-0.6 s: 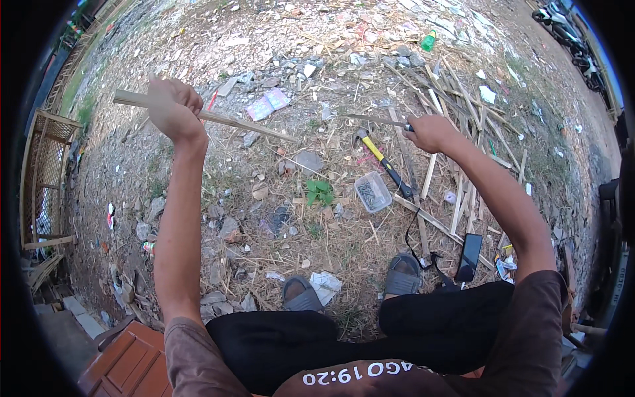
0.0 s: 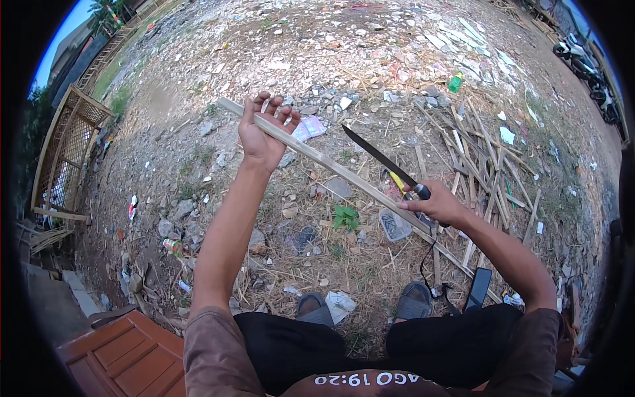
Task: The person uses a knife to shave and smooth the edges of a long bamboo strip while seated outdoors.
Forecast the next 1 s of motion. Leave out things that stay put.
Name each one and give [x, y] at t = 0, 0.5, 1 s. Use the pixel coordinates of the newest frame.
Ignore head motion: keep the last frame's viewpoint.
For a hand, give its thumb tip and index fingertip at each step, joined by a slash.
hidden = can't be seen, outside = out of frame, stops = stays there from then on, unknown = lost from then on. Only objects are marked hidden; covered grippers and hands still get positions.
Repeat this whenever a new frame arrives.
long bamboo strip: [325, 162] [339, 161] [371, 160]
black-handled knife: [393, 170] [383, 194] [393, 191]
left hand: [247, 98]/[267, 97] [269, 105]/[292, 109] [372, 166]/[369, 163]
right hand: [402, 206]/[407, 195] [391, 232]/[398, 230] [396, 215]/[383, 224]

